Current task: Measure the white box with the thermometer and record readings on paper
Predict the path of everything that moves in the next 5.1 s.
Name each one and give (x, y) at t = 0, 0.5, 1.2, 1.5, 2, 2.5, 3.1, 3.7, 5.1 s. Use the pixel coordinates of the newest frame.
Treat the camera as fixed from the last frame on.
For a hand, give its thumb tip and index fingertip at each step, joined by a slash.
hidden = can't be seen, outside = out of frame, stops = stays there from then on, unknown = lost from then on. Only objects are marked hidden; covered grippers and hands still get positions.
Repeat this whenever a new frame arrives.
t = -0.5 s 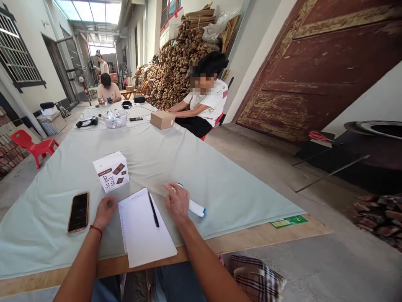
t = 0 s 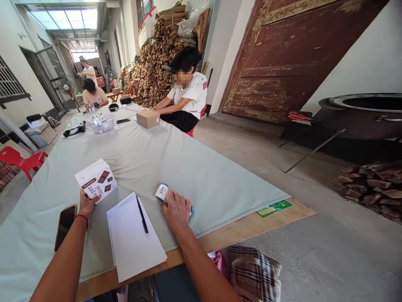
white Super Meal box: (97, 181) (91, 199) (96, 201) (97, 201) (96, 201) (98, 199) (97, 200) (99, 198) (95, 198)
white and blue infrared thermometer: (171, 200) (160, 193) (111, 220) (113, 220) (112, 219) (111, 220) (109, 220) (122, 221) (177, 209)
left hand: (102, 195)/(90, 187) (90, 206)/(89, 203) (99, 212)/(95, 203) (99, 212)/(96, 203) (98, 212)/(96, 204) (99, 212)/(95, 203) (97, 211)/(95, 204) (97, 211)/(94, 203) (93, 213)/(90, 206)
right hand: (169, 203)/(167, 192) (158, 200)/(162, 187) (106, 224)/(113, 228) (105, 225)/(112, 227) (106, 224)/(112, 228) (104, 224)/(111, 230) (106, 225)/(110, 231) (117, 228)/(121, 233) (144, 211)/(139, 204)

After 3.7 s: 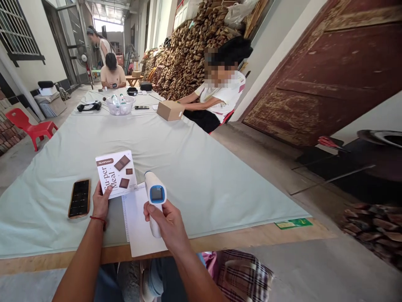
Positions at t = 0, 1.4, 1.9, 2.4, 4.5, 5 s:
white and blue infrared thermometer: (155, 199) (196, 201) stops
black pen: (162, 207) (158, 199) (164, 200) (150, 197) (143, 199) (143, 199)
left hand: (111, 186)/(107, 178) (108, 187)/(104, 180) (110, 188)/(103, 180) (111, 188)/(103, 181) (111, 184)/(103, 178) (128, 203)/(128, 196)
right hand: (146, 204)/(147, 210) (156, 196)/(152, 188) (158, 190)/(149, 189) (137, 198)/(137, 199) (131, 200)/(132, 200) (131, 200)/(132, 200)

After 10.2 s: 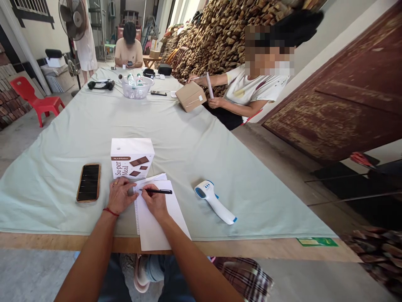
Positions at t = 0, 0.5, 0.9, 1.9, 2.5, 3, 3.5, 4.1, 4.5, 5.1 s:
white Super Meal box: (132, 159) (132, 159) (132, 159) (129, 159) (123, 160) (130, 163) stops
white and blue infrared thermometer: (214, 201) (214, 201) (214, 201) (207, 194) (202, 198) (155, 195) (147, 189) stops
black pen: (155, 191) (156, 191) (157, 191) (170, 197) stops
left hand: (136, 193)/(136, 185) (136, 193)/(136, 186) (136, 194)/(136, 186) (122, 180)/(108, 166) (119, 173)/(109, 166) (118, 174)/(117, 169) (120, 176)/(118, 168) (119, 174)/(119, 169) (124, 175)/(121, 170) (123, 175)/(122, 170)
right hand: (143, 190)/(143, 191) (144, 191)/(144, 191) (144, 190)/(144, 190) (197, 195)/(206, 190) (192, 196)/(183, 202) (142, 195)/(142, 200) (136, 191)/(137, 196) (137, 191)/(138, 198) stops

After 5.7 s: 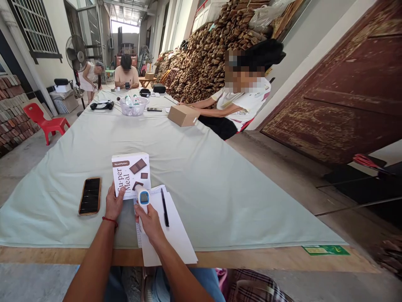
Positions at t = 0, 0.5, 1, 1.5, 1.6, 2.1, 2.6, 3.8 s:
white Super Meal box: (131, 175) (131, 175) (130, 175) (125, 170) (124, 170) (137, 168) stops
white and blue infrared thermometer: (143, 201) (157, 199) (181, 198) (205, 197) (204, 195) (211, 206) stops
black pen: (165, 207) (165, 207) (165, 207) (165, 207) (165, 207) (172, 209) (170, 212) (153, 204)
left hand: (123, 187)/(123, 182) (123, 187)/(121, 181) (120, 185)/(114, 178) (118, 185)/(107, 176) (117, 185)/(107, 177) (123, 191)/(120, 180) (132, 207)/(133, 199) (139, 211)/(140, 202)
right hand: (135, 204)/(137, 210) (148, 203)/(147, 208) (172, 201)/(167, 197) (204, 202)/(208, 197) (195, 200)/(197, 195) (168, 198)/(161, 190) (153, 198)/(145, 195) (144, 205)/(144, 206)

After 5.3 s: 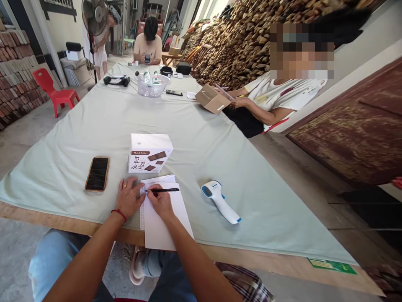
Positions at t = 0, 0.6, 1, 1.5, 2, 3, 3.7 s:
black pen: (163, 190) (164, 190) (165, 190) (163, 189) (164, 189) (171, 190) (166, 191)
right hand: (149, 190)/(148, 191) (150, 190)/(149, 191) (151, 189)/(150, 190) (150, 189)/(149, 191) (150, 189)/(149, 191) (155, 187)/(153, 187) (190, 188)/(187, 176)

